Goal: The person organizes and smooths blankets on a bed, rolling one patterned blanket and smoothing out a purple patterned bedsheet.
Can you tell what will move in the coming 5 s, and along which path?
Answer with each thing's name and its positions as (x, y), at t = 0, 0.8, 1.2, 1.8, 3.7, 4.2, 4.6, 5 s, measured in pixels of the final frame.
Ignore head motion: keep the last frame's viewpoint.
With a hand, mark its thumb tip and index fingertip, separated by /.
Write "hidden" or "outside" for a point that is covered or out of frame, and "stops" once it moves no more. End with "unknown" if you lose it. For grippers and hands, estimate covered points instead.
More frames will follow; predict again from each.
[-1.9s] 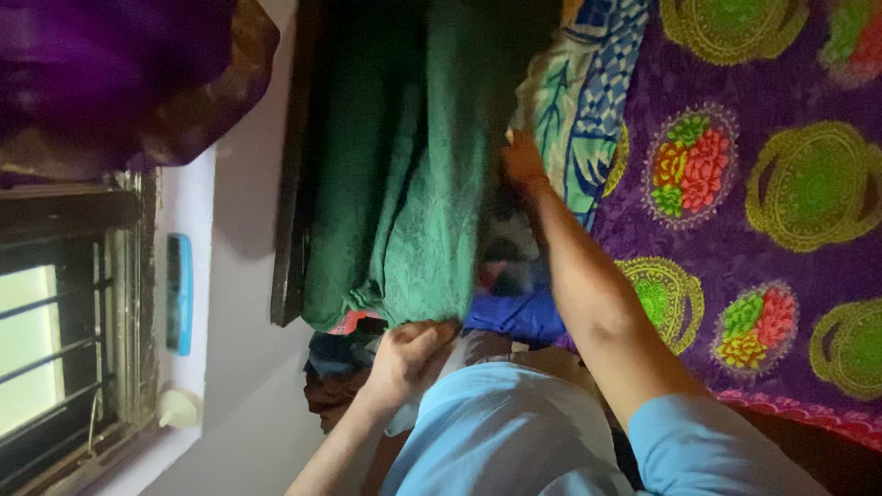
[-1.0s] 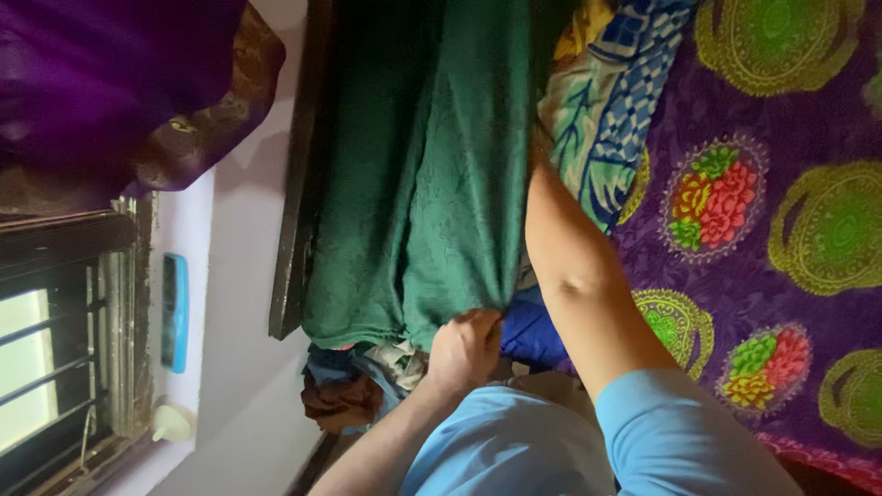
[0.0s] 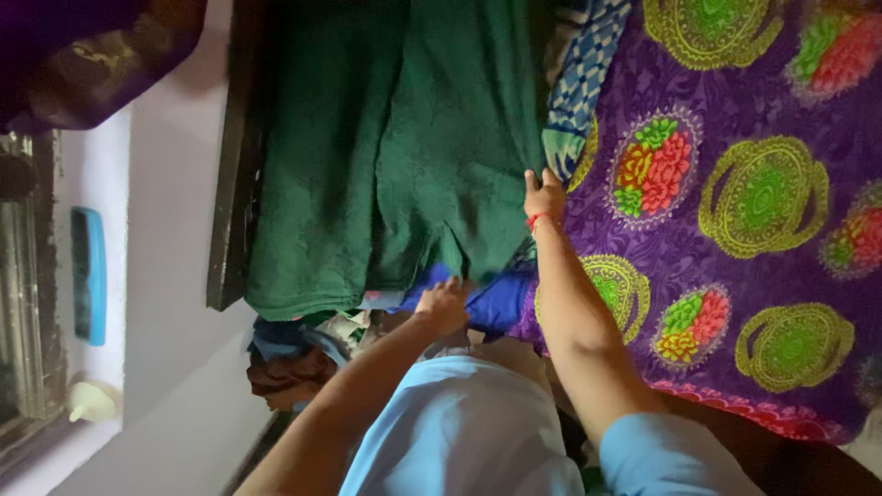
dark green blanket: (407, 103) (397, 228) (398, 225) (384, 180) outside outside outside outside
left hand: (463, 315)/(469, 286) (432, 309)/(420, 311) (409, 348)/(404, 364) (442, 268)/(422, 262) (505, 28)/outside (507, 33)/outside unknown
right hand: (525, 167)/(542, 166) (544, 279)/(527, 274) (520, 312)/(534, 314) (531, 293)/(536, 294) unknown

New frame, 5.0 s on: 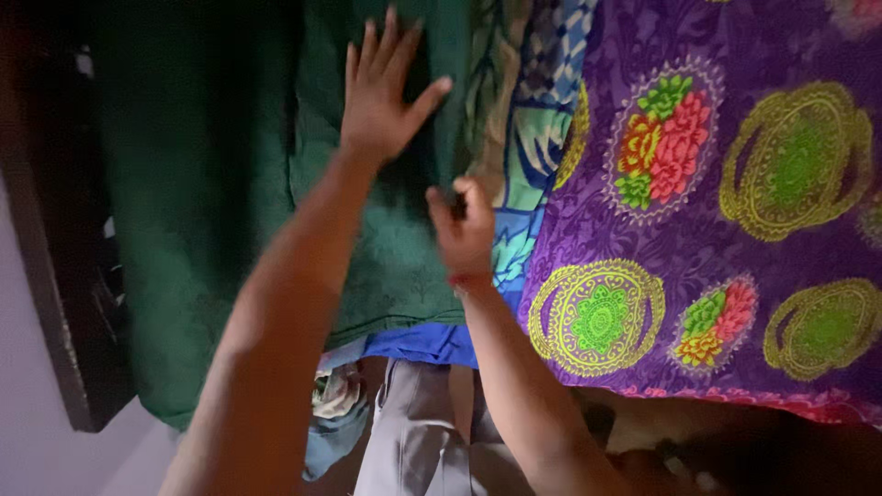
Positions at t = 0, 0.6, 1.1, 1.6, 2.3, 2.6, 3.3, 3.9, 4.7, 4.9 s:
dark green blanket: (296, 110) (388, 459) (337, 424) (358, 399) outside outside outside outside (265, 401) (284, 423)
left hand: (445, 87)/(417, 25) (438, 396)/(418, 364) (416, 403)/(411, 360) (427, 398)/(414, 378) (465, 486)/(450, 456) outside/(441, 467) outside/(446, 488) (459, 432)/(453, 406) (451, 324)/(455, 293) (450, 311)/(446, 296)
right hand: (437, 191)/(455, 191) (471, 351)/(471, 351) (540, 369)/(537, 356) (498, 368)/(496, 354) (609, 460)/(589, 448) (601, 448)/(596, 431) (587, 438)/(584, 415) (589, 442)/(587, 418) (537, 414)/(530, 391) (541, 445)/(533, 419)

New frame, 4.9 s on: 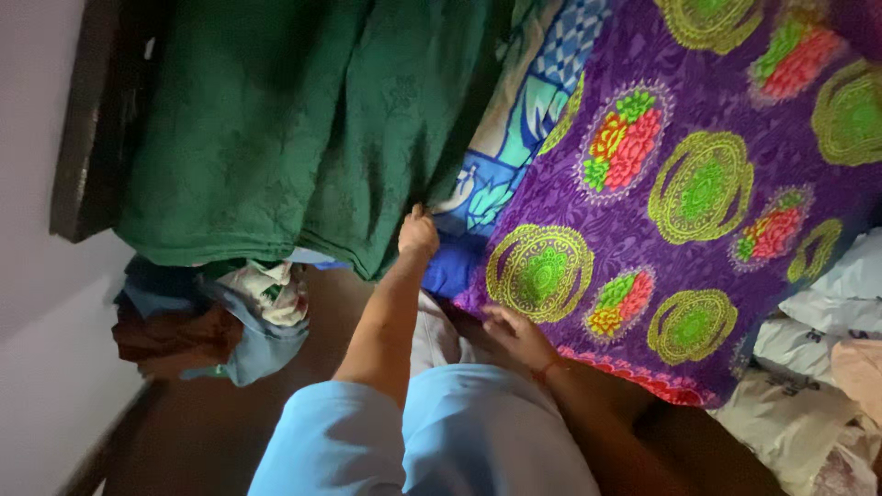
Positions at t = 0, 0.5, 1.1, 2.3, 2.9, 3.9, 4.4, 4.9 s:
dark green blanket: (338, 90) (368, 56) outside (352, 9) (354, 73) stops
teal patterned pillow: hidden hidden hidden (498, 206) (530, 239) outside stops
left hand: (430, 225)/(430, 213) (397, 191)/(389, 212) (209, 91)/(216, 41) (371, 206)/(365, 218) (383, 350)/(383, 333) (327, 313)/(321, 297) (390, 359)/(381, 338) (398, 415)/(392, 397)
right hand: (488, 327)/(486, 310) (473, 277)/(479, 265) (421, 125)/(445, 110) (516, 306)/(525, 288) (560, 369)/(573, 339) (423, 307)/(434, 288) (487, 369)/(484, 355) (523, 430)/(517, 415)

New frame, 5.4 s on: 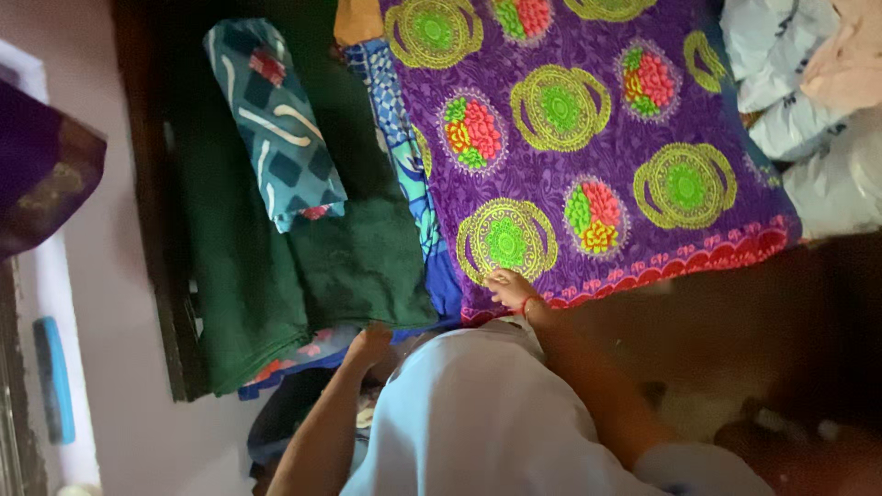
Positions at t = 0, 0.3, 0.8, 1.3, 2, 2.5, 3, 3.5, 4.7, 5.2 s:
purple floral bedsheet: (560, 107) (560, 107) (560, 107) (560, 107) (490, 106) (513, 92) (513, 87) (532, 83) (529, 84) (499, 99)
left hand: (397, 343)/(396, 338) (396, 326)/(392, 323) (399, 329)/(400, 326) (443, 284)/(434, 279) (463, 284)/(433, 283) (473, 275)/(462, 284) (490, 250)/(498, 256) (528, 289)/(504, 265) (538, 265)/(531, 251) (437, 230)/(431, 246)
right hand: (484, 281)/(486, 280) (492, 305)/(499, 299) (510, 299)/(517, 290) (551, 253)/(555, 252) (567, 256)/(563, 248) (564, 268)/(562, 259) (526, 289)/(522, 270) (539, 254)/(545, 260) (575, 132)/(578, 120) (485, 265)/(491, 253)

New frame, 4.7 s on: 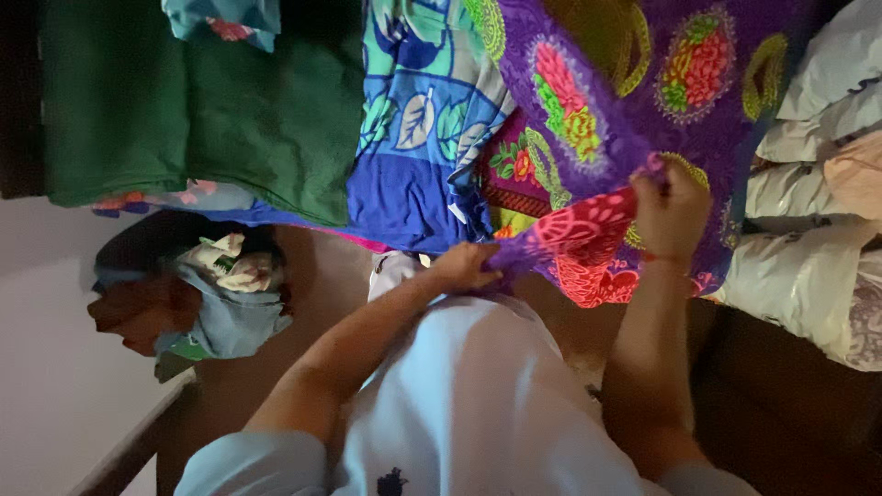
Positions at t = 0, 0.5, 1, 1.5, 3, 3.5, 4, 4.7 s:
purple floral bedsheet: (627, 62) (585, 60) (587, 55) (618, 70) (540, 146) (561, 133) (625, 193) (652, 248)
left hand: (496, 277)/(497, 254) (403, 160)/(387, 172) (405, 169)/(439, 195) (444, 213)/(435, 205) (409, 266)/(416, 256) (442, 266)/(442, 263) (546, 313)/(540, 304) (626, 335)/(629, 328)
right hand: (641, 170)/(655, 156) (441, 261)/(456, 248) (443, 261)/(460, 252) (428, 291)/(441, 278) (501, 310)/(507, 305) (536, 319)/(538, 317) (656, 358)/(651, 356) (749, 352)/(742, 354)

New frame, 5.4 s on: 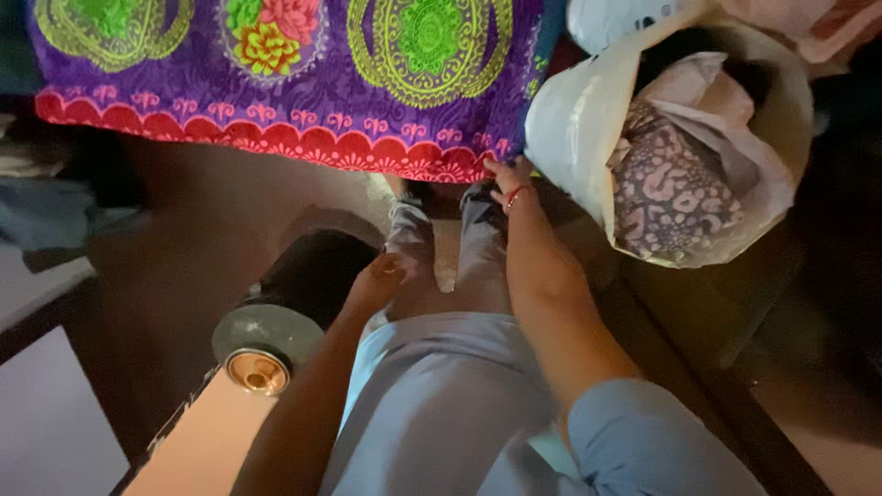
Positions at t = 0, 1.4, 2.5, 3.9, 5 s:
purple floral bedsheet: (289, 55) (341, 103) (369, 119) (379, 122) (343, 118)
left hand: (405, 273)/(396, 257) (367, 168)/(391, 156) (429, 184)/(436, 194) (361, 201)/(392, 211) (312, 193)/(339, 204)
right hand: (482, 161)/(496, 162) (506, 145)/(516, 145) (518, 149)/(523, 157) (553, 206)/(557, 215) (509, 201)/(502, 209)

